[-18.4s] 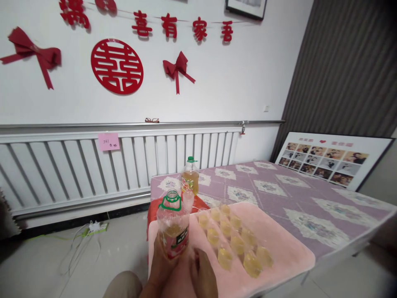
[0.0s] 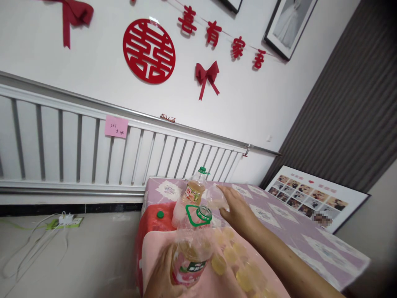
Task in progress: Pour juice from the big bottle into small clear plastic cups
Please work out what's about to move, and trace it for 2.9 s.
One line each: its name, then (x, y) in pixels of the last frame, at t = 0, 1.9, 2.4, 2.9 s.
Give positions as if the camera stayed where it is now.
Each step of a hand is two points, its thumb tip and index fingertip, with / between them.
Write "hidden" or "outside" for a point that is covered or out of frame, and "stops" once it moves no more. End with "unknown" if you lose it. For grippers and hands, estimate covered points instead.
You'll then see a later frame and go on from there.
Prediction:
small clear plastic cup: (216, 197) hidden (242, 249) (218, 285)
right hand: (225, 207)/(213, 187) (223, 204)/(206, 187) (236, 247)/(240, 232) (213, 287)/(213, 272)

